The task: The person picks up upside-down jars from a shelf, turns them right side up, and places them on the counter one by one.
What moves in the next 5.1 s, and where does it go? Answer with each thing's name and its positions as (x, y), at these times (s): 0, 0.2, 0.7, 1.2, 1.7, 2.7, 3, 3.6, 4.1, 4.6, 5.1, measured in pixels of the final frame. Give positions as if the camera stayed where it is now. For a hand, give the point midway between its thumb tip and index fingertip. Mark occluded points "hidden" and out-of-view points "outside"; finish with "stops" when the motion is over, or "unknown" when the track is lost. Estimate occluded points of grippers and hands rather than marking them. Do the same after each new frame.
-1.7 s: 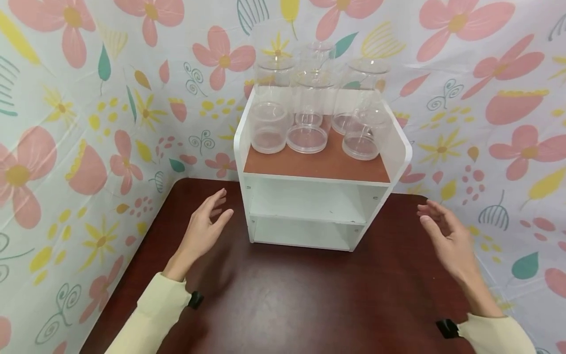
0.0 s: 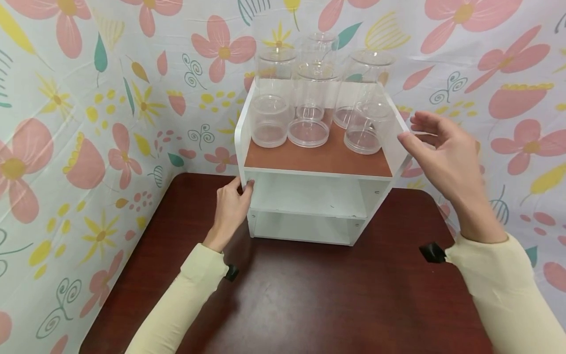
small clear plastic jar: (369, 125) (369, 125) (369, 125) (368, 125) (371, 123) (386, 149) (388, 165) (375, 204) (354, 222) (341, 231) (326, 240)
left hand: (261, 183) (261, 183) (261, 184) (262, 183) (262, 183) (262, 184) (262, 184) (262, 184) (262, 181) (254, 189) (277, 222)
right hand: (416, 125) (406, 115) (387, 114) (383, 109) (382, 111) (400, 134) (403, 152) (389, 195) (372, 211) (359, 220) (344, 230)

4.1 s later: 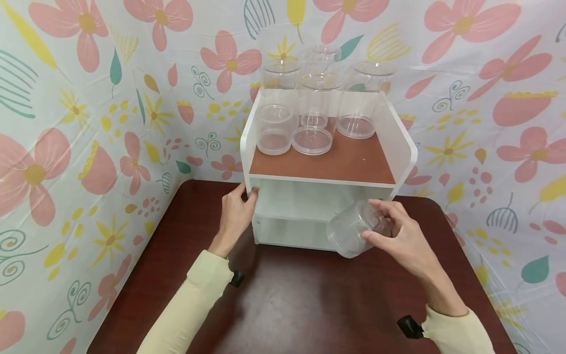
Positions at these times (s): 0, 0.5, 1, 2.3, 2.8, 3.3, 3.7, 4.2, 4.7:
small clear plastic jar: (357, 228) (344, 237) (329, 246) (306, 259) (298, 260) (288, 256) (280, 252) (278, 253) (281, 257)
left hand: (266, 187) (259, 195) (281, 228) (305, 262) (297, 261) (286, 257) (278, 251) (279, 250) (286, 250)
right hand: (375, 217) (362, 226) (348, 236) (329, 252) (339, 246) (372, 227) (397, 210) (393, 199) (392, 200)

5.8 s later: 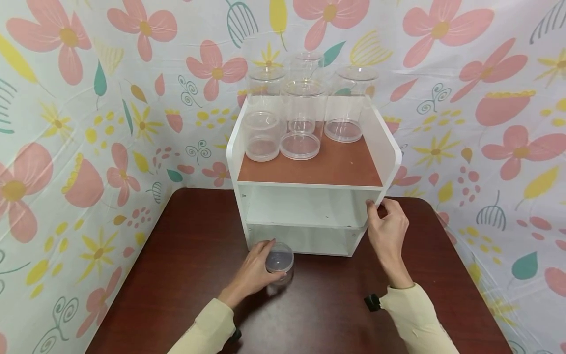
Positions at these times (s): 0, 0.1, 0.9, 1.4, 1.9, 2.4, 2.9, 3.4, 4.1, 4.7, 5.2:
left hand: (289, 257) (290, 257) (289, 251) (279, 226) (270, 181) (263, 122) (263, 108) (268, 117) stops

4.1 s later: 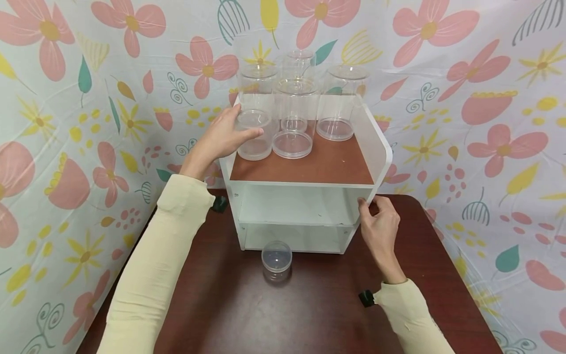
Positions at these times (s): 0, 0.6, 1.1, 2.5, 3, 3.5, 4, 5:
small frosted plastic jar: (254, 135) (254, 138) (253, 135) (257, 198) (267, 237) (275, 245) (284, 251) (294, 245)
left hand: (260, 116) (260, 120) (258, 117) (260, 184) (270, 221) (275, 231) (283, 237) (291, 231)
right hand: (372, 200) (372, 200) (372, 200) (372, 198) (372, 198) (372, 198) (373, 206) (340, 237)

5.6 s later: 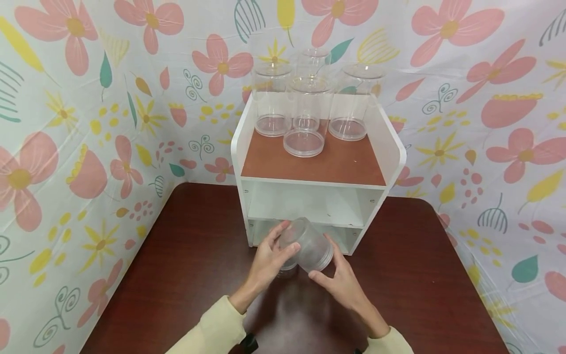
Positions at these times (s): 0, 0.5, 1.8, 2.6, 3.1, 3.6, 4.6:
small frosted plastic jar: (306, 245) (314, 247) (333, 248) (330, 254) (329, 256) (322, 260) (315, 263)
left hand: (302, 232) (301, 235) (249, 201) (255, 189) stops
right hand: (327, 252) (330, 255) (353, 249) (347, 251) (341, 252) (333, 255) (325, 257)

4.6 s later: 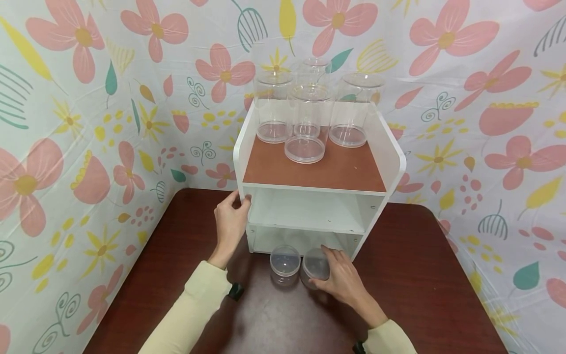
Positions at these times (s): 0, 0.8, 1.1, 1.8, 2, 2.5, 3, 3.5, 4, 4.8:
right hand: (326, 263) (329, 254) (339, 242) (368, 195) (374, 179) (364, 146) (348, 123) (332, 108) (325, 103) (337, 104)

